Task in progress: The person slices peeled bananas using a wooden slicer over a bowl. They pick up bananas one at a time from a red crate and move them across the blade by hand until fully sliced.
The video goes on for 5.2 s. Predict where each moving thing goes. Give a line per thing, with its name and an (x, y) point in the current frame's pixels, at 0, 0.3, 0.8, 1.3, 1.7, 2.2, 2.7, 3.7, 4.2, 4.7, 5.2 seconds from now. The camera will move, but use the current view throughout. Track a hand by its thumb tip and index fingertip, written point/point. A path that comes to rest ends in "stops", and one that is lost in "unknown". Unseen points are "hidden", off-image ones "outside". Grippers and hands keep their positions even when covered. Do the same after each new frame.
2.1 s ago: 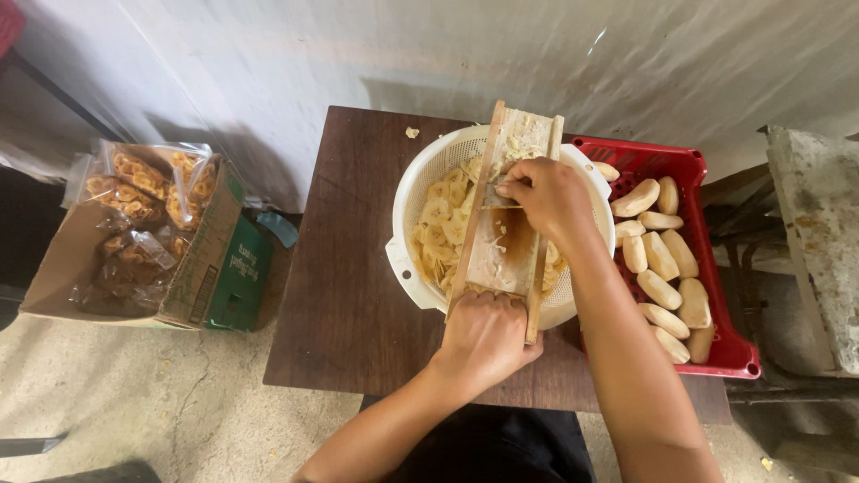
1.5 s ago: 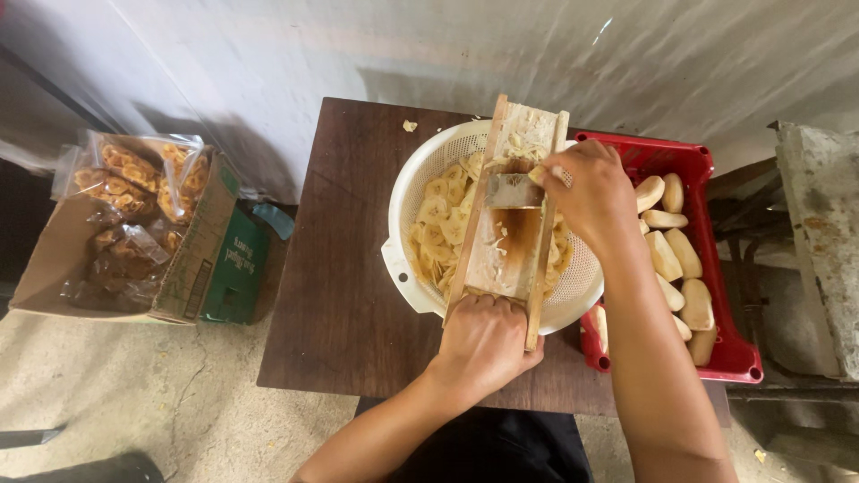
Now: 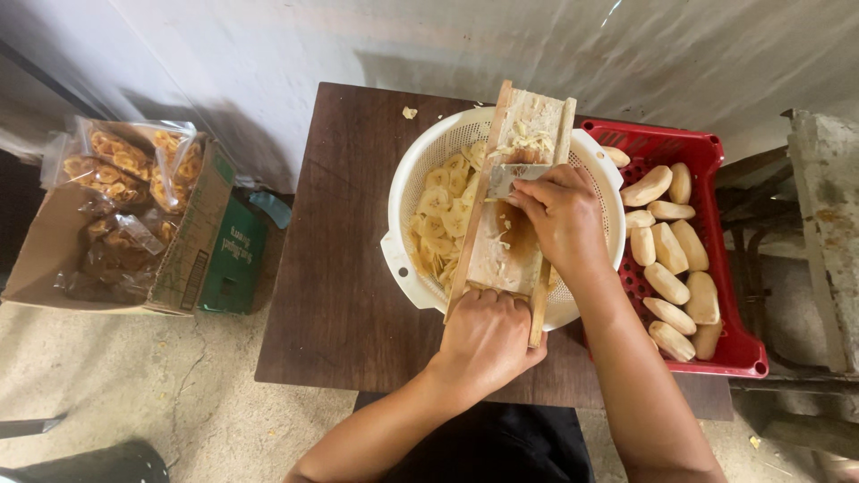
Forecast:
small peeled banana piece: (518, 193) (524, 198) (528, 189) (529, 170) (530, 171) (527, 167) (528, 165) (531, 165) (531, 165) (533, 176) (532, 212)
right hand: (514, 199)/(519, 182) (527, 207)/(521, 187) (534, 201)/(528, 180) (533, 170)/(539, 155) (515, 199)/(527, 188) (515, 199)/(525, 192) (527, 197)/(522, 187) (538, 222)/(538, 212) (599, 206)/(606, 202) (534, 178)/(534, 167) (535, 220)/(532, 204)

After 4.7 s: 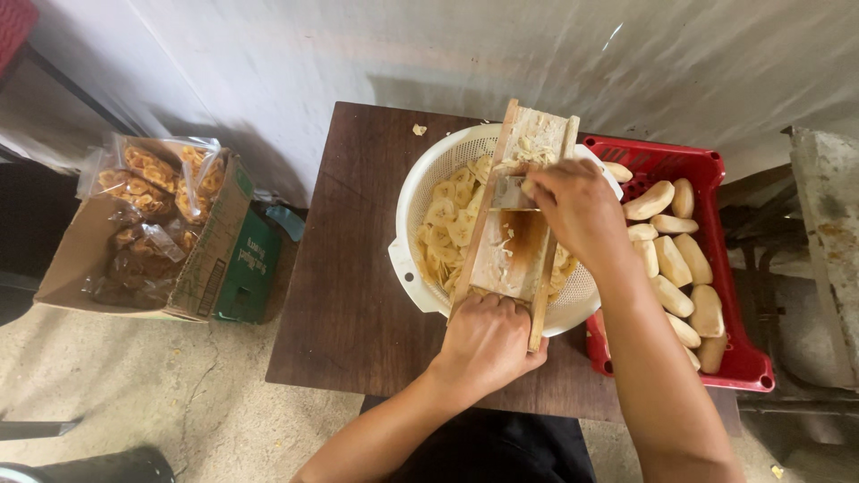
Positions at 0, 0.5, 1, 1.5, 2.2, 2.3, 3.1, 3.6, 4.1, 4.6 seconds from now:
small peeled banana piece: (530, 186) (529, 221) (521, 197) (519, 229) (515, 194) (514, 195) (510, 205) (522, 221) (518, 213) (520, 211)
right hand: (531, 189)/(531, 178) (532, 228)/(528, 212) (533, 200)/(524, 188) (526, 231)/(522, 219) (521, 193)/(519, 180) (520, 195)/(516, 183) (517, 205)/(510, 197) (530, 221)/(526, 212) (527, 214)/(521, 206) (526, 212)/(524, 203)

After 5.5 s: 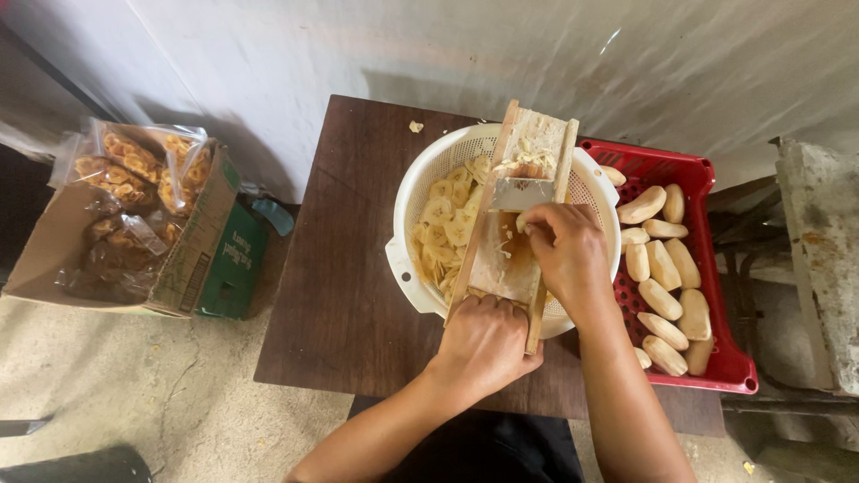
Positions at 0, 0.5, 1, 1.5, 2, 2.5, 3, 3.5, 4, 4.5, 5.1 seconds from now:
wooden slicer: (517, 217) (517, 217) (516, 219) (516, 219) (518, 220) (518, 220) (520, 220) (521, 218) (521, 218) (529, 210) (537, 201)
small peeled banana piece: (523, 223) (522, 214) (523, 213) (529, 203) (530, 182) (529, 174) hidden hidden hidden hidden hidden
left hand: (532, 342)/(509, 331) (532, 344)/(511, 330) (532, 341)/(511, 332) (534, 343)/(508, 333) (536, 346)/(510, 334) (538, 343)/(512, 333) (538, 343)/(512, 333) (539, 341)/(512, 333) (539, 340)/(511, 334) (576, 350)/(528, 331) (622, 327)/(562, 304)
right hand: (532, 230)/(528, 220) (532, 218)/(530, 208) (532, 208)/(531, 201) (523, 210)/(531, 197) (528, 205)/(527, 195) (534, 173)/(532, 169) (527, 171)/(518, 158) (556, 243)/(529, 210) (552, 246)/(524, 216) (568, 219)/(554, 197) (549, 186)/(536, 170)

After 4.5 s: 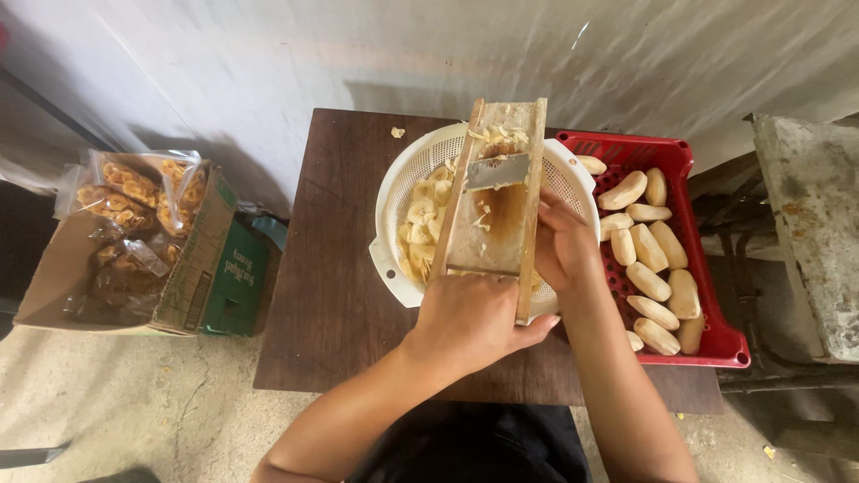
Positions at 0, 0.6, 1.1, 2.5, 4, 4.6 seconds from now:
wooden slicer: (494, 195) (492, 183) (504, 185) (531, 166) (495, 207) (493, 206)
left hand: (548, 325)/(503, 311) (580, 295)/(526, 280) (582, 300)/(523, 295) (370, 238)/(401, 261) (529, 326)/(496, 320) (526, 324)/(495, 322)
right hand: (541, 204)/(527, 183) (514, 171)/(501, 156) (518, 190)/(509, 175) (525, 184)/(533, 185) (503, 205)/(502, 196) (511, 208)/(500, 200)

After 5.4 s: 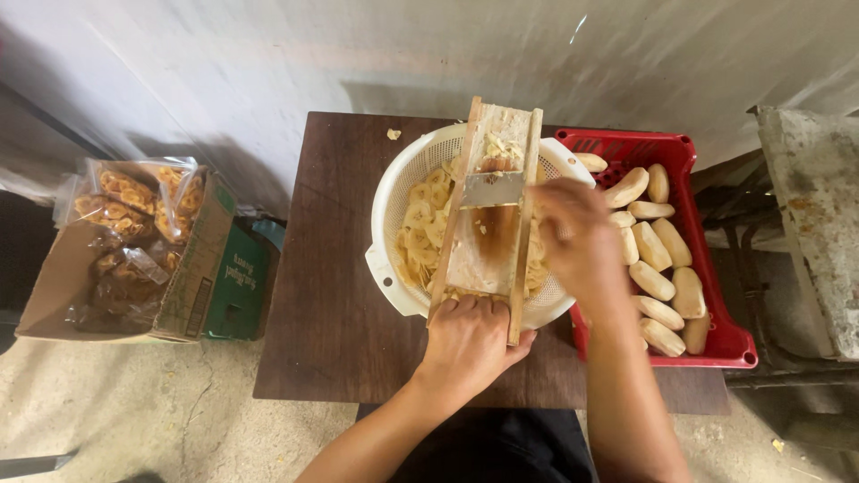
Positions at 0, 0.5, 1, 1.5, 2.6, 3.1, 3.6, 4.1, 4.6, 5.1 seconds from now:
peeled banana: (628, 246) (609, 253) (602, 200) (516, 195) (492, 205) (510, 205) (498, 182) (503, 147) (517, 178) (503, 210)
right hand: (551, 224)/(536, 195) (600, 244)/(617, 233) (605, 215)/(609, 191) (514, 203)/(507, 178) (493, 209)/(489, 190) (511, 218)/(506, 194) (508, 189)/(503, 164) (500, 168)/(495, 145) (527, 173)/(527, 154) (495, 220)/(516, 194)

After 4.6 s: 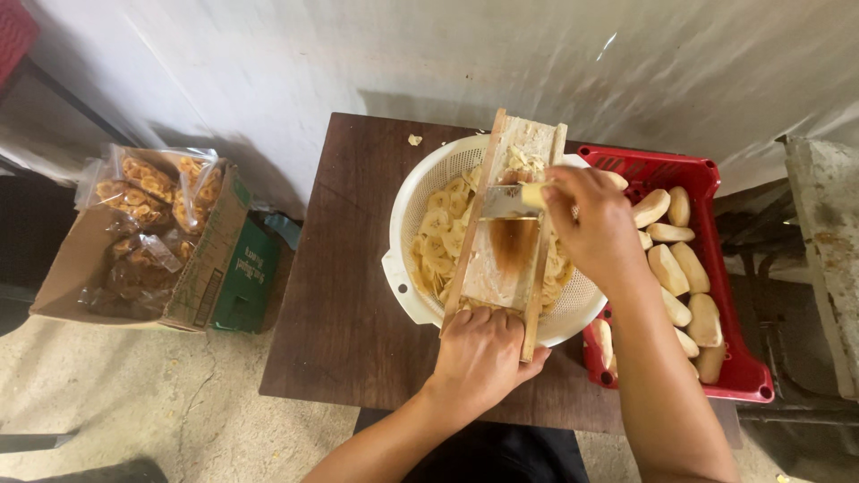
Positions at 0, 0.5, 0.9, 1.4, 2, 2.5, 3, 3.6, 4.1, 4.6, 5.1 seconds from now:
peeled banana: (540, 196) (523, 227) (523, 215) (510, 235) (509, 236) (502, 226) (508, 187) (503, 215) (493, 195) (514, 217) (495, 203)
left hand: (542, 350)/(509, 343) (538, 348)/(505, 342) (539, 347)/(504, 343) (536, 350)/(503, 343) (534, 355)/(504, 345) (534, 348)/(503, 341) (532, 350)/(500, 344) (529, 354)/(500, 343) (530, 358)/(504, 343) (533, 353)/(504, 342) (530, 364)/(503, 346)
right hand: (550, 191)/(551, 172) (513, 236)/(535, 211) (512, 226)/(521, 199) (504, 262)/(516, 218) (504, 259)/(513, 216) (499, 250)/(504, 214) (509, 201)/(517, 169) (501, 231)/(509, 204) (493, 211)/(499, 185) (514, 232)/(520, 204) (494, 218)/(497, 194)

